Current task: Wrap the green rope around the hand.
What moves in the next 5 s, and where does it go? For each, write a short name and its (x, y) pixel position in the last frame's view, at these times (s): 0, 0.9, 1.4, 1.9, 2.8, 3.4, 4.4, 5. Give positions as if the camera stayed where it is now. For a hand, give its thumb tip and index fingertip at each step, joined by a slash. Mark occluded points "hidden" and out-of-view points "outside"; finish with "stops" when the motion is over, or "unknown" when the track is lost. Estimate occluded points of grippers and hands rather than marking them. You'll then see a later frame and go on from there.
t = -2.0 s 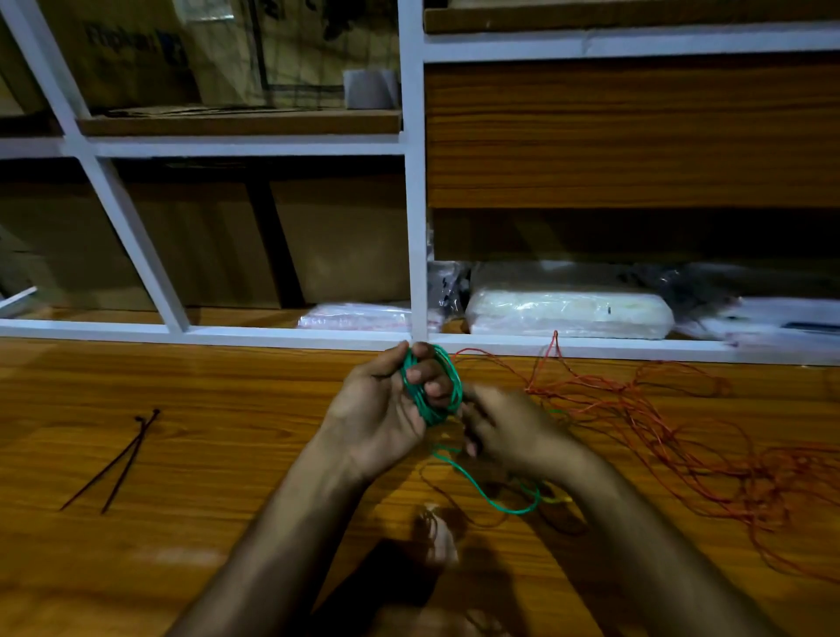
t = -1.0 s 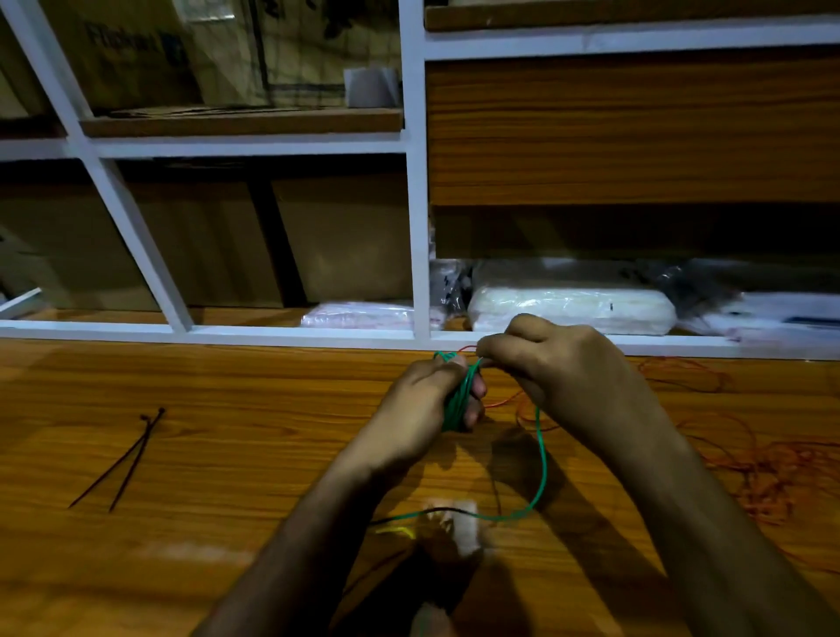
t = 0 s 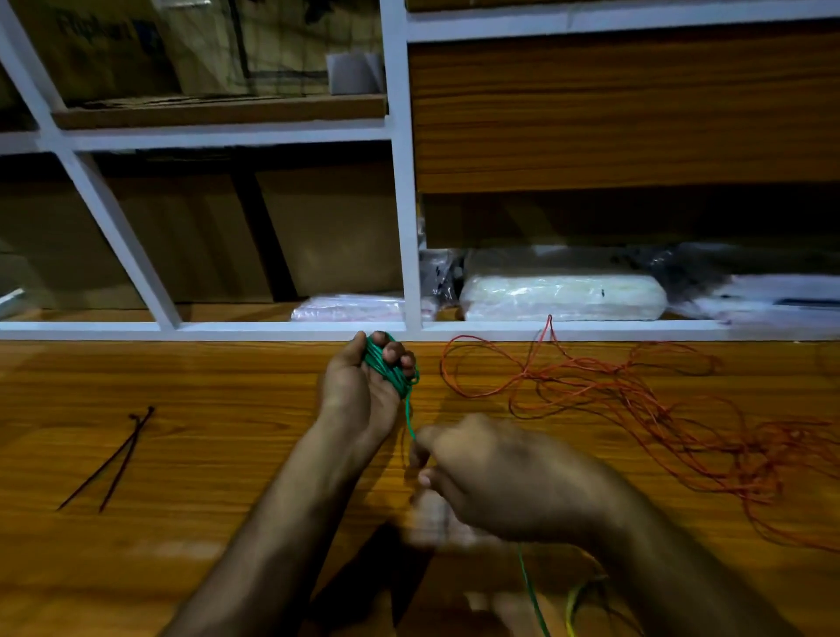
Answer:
green rope with yellow tip: (391, 368) (459, 390) (414, 381) (458, 401) (414, 361) (418, 375) (479, 402) (466, 385)
left hand: (367, 332)/(383, 342) (444, 344)/(453, 366) (392, 344)/(409, 357) (445, 367)/(463, 386) (384, 325)/(396, 335) (400, 333)/(423, 352) (478, 356)/(508, 389) (446, 334)/(461, 361)
right hand: (419, 468)/(421, 466) (461, 390)/(457, 373) (445, 411)/(446, 414) (486, 326)/(476, 342) (435, 401)/(438, 413) (481, 450)/(481, 444) (492, 337)/(489, 321) (470, 339)/(462, 334)

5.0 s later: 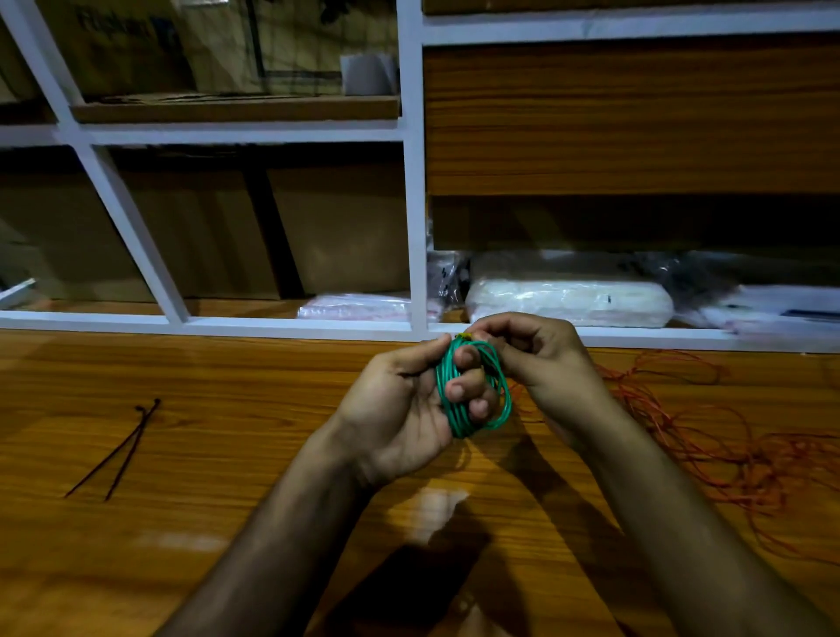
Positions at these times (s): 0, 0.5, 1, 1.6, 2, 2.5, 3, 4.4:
green rope with yellow tip: (472, 386) (448, 366) (439, 372) (452, 376) (451, 380) (450, 373) (459, 383) (446, 370)
left hand: (455, 335)/(470, 362) (426, 322)/(435, 347) (429, 325)/(433, 363) (421, 323)/(449, 368) (451, 336)/(455, 342) (424, 334)/(448, 363) (441, 341)/(451, 361) (431, 342)/(434, 322)
right hand: (478, 341)/(469, 336) (467, 317)/(452, 329) (465, 333)/(459, 339) (467, 340)/(466, 337) (469, 344)/(464, 343) (467, 349)/(457, 338) (474, 346)/(466, 341) (459, 355)/(461, 341)

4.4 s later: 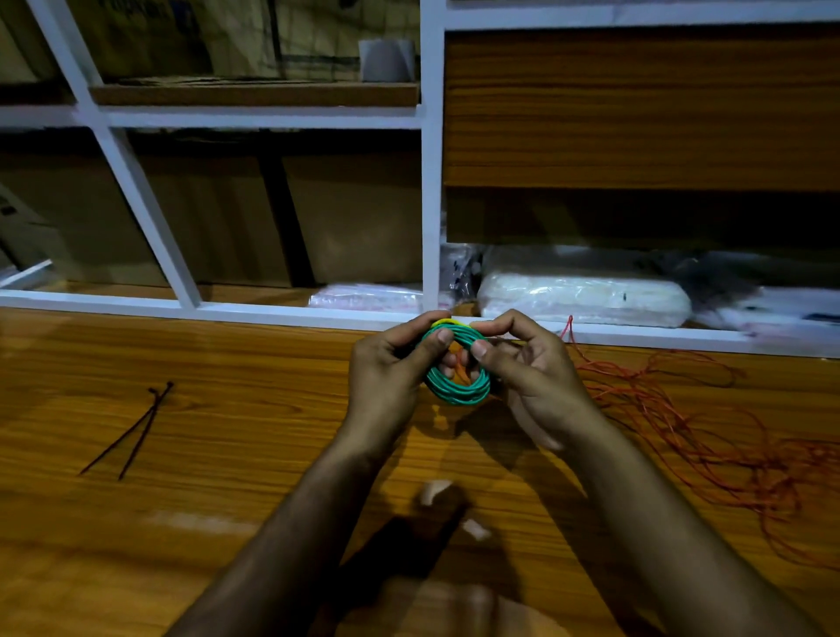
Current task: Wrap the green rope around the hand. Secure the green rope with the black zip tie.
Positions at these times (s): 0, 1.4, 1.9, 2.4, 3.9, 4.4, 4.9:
green rope with yellow tip: (458, 363) (295, 316) (281, 320) (222, 322) (124, 358) (331, 342) (428, 400)
black zip tie: (127, 432) (127, 432) hidden hidden (232, 348) (417, 369) (488, 378)
black zip tie: (143, 435) (143, 435) (143, 435) (154, 408) (214, 400) stops
left hand: (444, 334)/(447, 314) (275, 292)/(277, 279) (260, 298)/(262, 283) (200, 303)/(196, 289) (99, 344)/(86, 332) (319, 320)/(319, 306) (422, 375)/(425, 360)

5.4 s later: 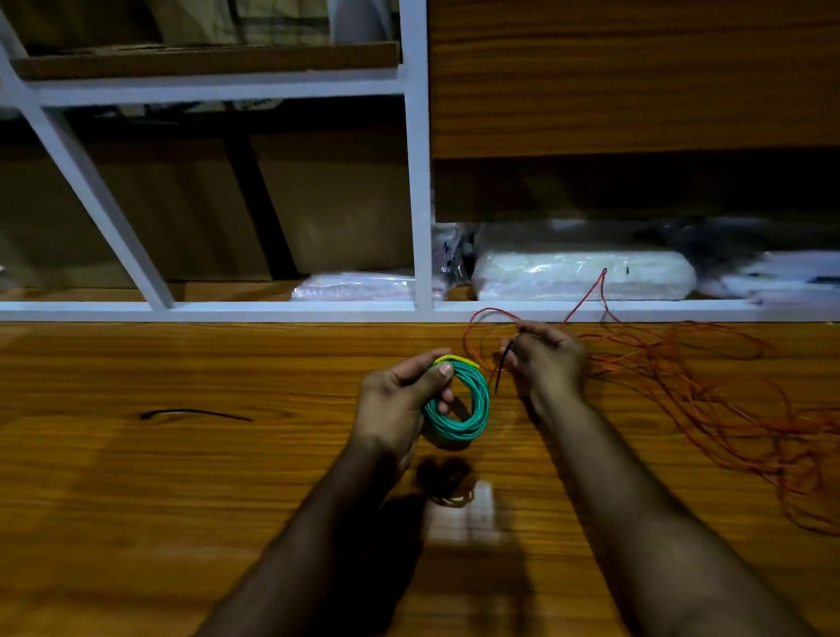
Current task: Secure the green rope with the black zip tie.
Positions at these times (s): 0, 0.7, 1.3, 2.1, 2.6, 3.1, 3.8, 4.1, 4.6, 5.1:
green rope with yellow tip: (457, 399) (471, 410) (462, 417) (462, 421) (463, 423) (452, 412) (457, 415) (475, 423) stops
black zip tie: (503, 361) (486, 366) (463, 396) (450, 447) (447, 450) (439, 443) (459, 405) (478, 405) stops
left hand: (447, 371)/(452, 354) (465, 380)/(476, 369) (458, 389)/(466, 377) (454, 395)/(461, 382) (456, 396)/(464, 387) (442, 389)/(438, 376) (448, 392)/(443, 375) (467, 396)/(462, 380) stops
right hand: (514, 339)/(517, 327) (496, 353)/(496, 342) (469, 379)/(464, 373) (465, 371)/(465, 360) (459, 373)/(457, 365) (456, 455)/(450, 425) (474, 385)/(491, 373) (489, 371)/(494, 364) (483, 382)/(482, 380) (487, 378)/(487, 376)

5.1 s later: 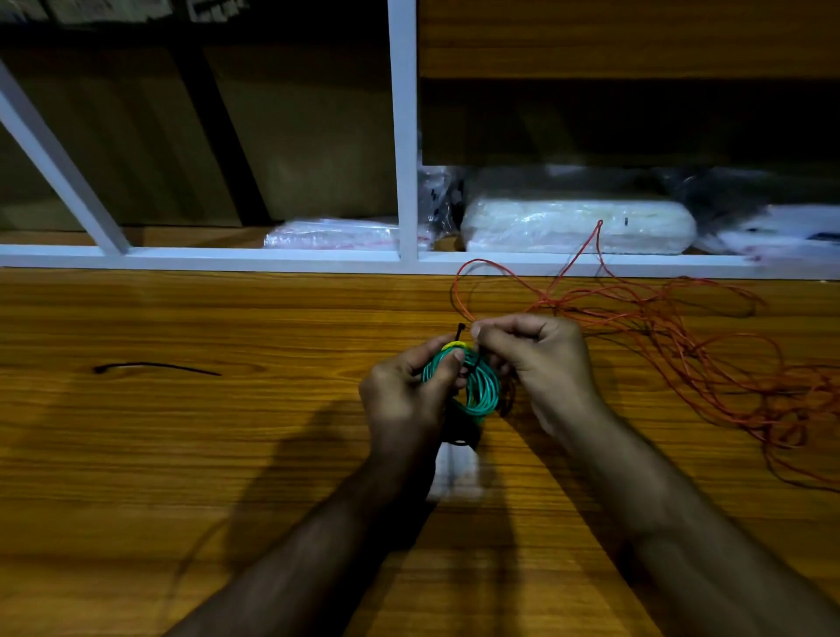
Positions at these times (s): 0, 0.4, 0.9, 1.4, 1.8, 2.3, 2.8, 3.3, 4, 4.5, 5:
green rope with yellow tip: (466, 380) (469, 382) (466, 381) (471, 382) (474, 385) (476, 392) (458, 380) (461, 382) (462, 383) (467, 386) (479, 393)
black zip tie: (466, 361) (471, 359) (472, 358) (481, 355) (485, 360) (487, 368) (474, 367) (473, 369) (474, 368) (475, 361) (488, 359)
left hand: (459, 354)/(452, 335) (465, 357)/(460, 336) (463, 356)/(460, 336) (470, 358)/(471, 334) (475, 359)/(475, 337) (477, 365)/(477, 341) (454, 352)/(450, 337) (457, 354)/(452, 340) (458, 354)/(453, 338) (466, 358)/(463, 340) (480, 364)/(474, 345)

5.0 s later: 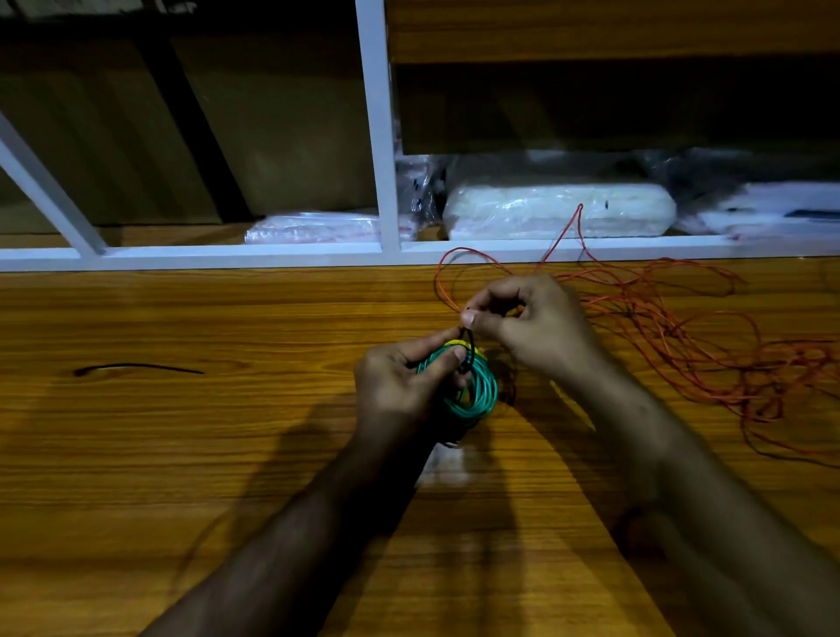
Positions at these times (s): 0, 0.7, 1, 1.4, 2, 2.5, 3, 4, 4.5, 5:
green rope with yellow tip: (462, 380) (464, 381) (459, 378) (464, 382) (459, 382) (456, 381) (453, 378) (450, 379) (444, 375) (440, 374)
black zip tie: (470, 345) (465, 328) (458, 328) (467, 324) (464, 330) (471, 337) (461, 327) (453, 333) (450, 329) (456, 317)
left hand: (462, 351)/(456, 332) (464, 349)/(459, 327) (454, 347)/(453, 328) (462, 353)/(458, 328) (457, 354)/(454, 328) (452, 351)/(458, 336) (450, 350)/(451, 329) (441, 346)/(448, 328) (438, 342)/(443, 327) (433, 340)/(436, 327)
right hand: (463, 314)/(466, 317) (469, 292)/(469, 294) (462, 294)/(463, 300) (473, 291)/(473, 295) (470, 301)/(466, 308) (477, 315)/(481, 321) (465, 306)/(462, 307) (458, 311)/(455, 315) (460, 303)/(455, 305) (475, 274)/(469, 280)

